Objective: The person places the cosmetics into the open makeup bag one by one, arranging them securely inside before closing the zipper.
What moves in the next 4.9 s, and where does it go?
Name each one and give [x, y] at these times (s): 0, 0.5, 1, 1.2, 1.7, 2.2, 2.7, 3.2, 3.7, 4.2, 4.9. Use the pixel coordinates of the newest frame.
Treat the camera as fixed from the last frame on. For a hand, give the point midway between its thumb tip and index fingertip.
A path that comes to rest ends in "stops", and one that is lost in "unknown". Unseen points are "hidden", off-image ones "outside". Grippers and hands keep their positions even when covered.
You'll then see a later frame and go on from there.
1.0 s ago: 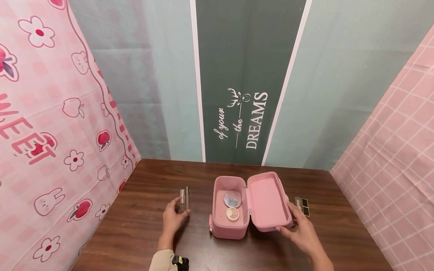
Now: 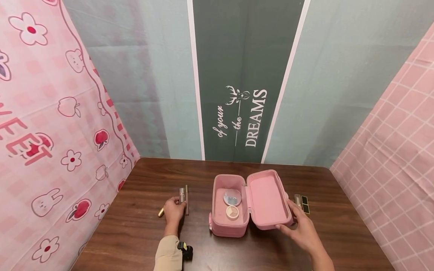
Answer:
clear-capped lip gloss tube: [182, 196] [182, 195] [182, 195] [181, 193] [182, 194] [182, 193] [198, 193] [207, 190] [214, 188] [216, 185] [218, 189]
left hand: [185, 203] [185, 204] [184, 202] [183, 201] [183, 203] [184, 202] [201, 201] [210, 199] [218, 196] [220, 190] [221, 189]

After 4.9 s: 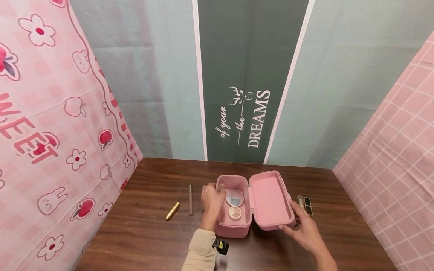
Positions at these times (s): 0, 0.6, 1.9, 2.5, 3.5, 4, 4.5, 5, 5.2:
clear-capped lip gloss tube: [221, 189] [221, 192] [220, 199] stops
left hand: [223, 190] [222, 190] [220, 207] [203, 209] [182, 207] [177, 207] [176, 206] [179, 205] [178, 203]

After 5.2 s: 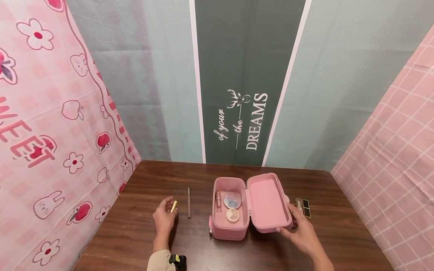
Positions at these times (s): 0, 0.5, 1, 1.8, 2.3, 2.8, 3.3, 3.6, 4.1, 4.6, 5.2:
gold cosmetic tube: [174, 206] [179, 207] [190, 203] [201, 193] [210, 188] [216, 184] [216, 183] [218, 181] [222, 205] stops
left hand: [177, 206] [184, 206] [195, 202] [205, 192] [215, 187] [221, 183] [222, 182] [224, 181] [224, 182] [224, 182] [231, 190]

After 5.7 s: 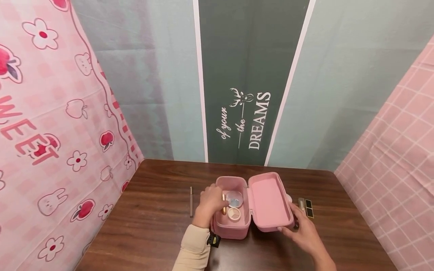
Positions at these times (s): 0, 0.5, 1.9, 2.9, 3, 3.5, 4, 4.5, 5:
thin brown eyebrow pencil: [191, 202] [191, 202] [191, 202] [191, 202] [191, 198] [192, 199] [193, 198] [194, 198] [191, 192]
left hand: [230, 200] [223, 203] [203, 205] [200, 199] [200, 200] [197, 203] [196, 203] [195, 204] [193, 198]

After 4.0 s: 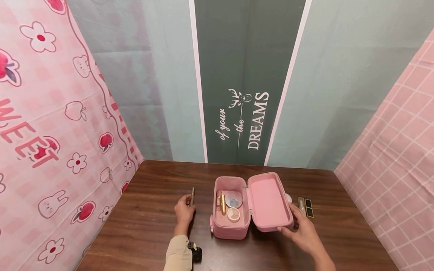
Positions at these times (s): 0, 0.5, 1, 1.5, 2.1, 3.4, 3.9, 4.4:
thin brown eyebrow pencil: [192, 199] [193, 199] [189, 194] [190, 192] [193, 190] [206, 188] [213, 188] [215, 189]
left hand: [196, 204] [195, 204] [193, 199] [194, 197] [197, 195] [210, 192] [217, 191] [221, 191]

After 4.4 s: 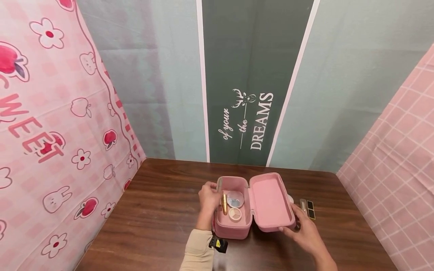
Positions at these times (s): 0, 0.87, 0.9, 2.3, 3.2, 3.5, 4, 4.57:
thin brown eyebrow pencil: [220, 188] [222, 209] [221, 209] [224, 218] stops
left hand: [223, 191] [223, 191] [223, 191] [220, 199] [221, 215] [221, 218] [211, 199] [211, 197]
right hand: [291, 218] [290, 218] [290, 218] [295, 222] [294, 197] [292, 194] [285, 210] [271, 215]

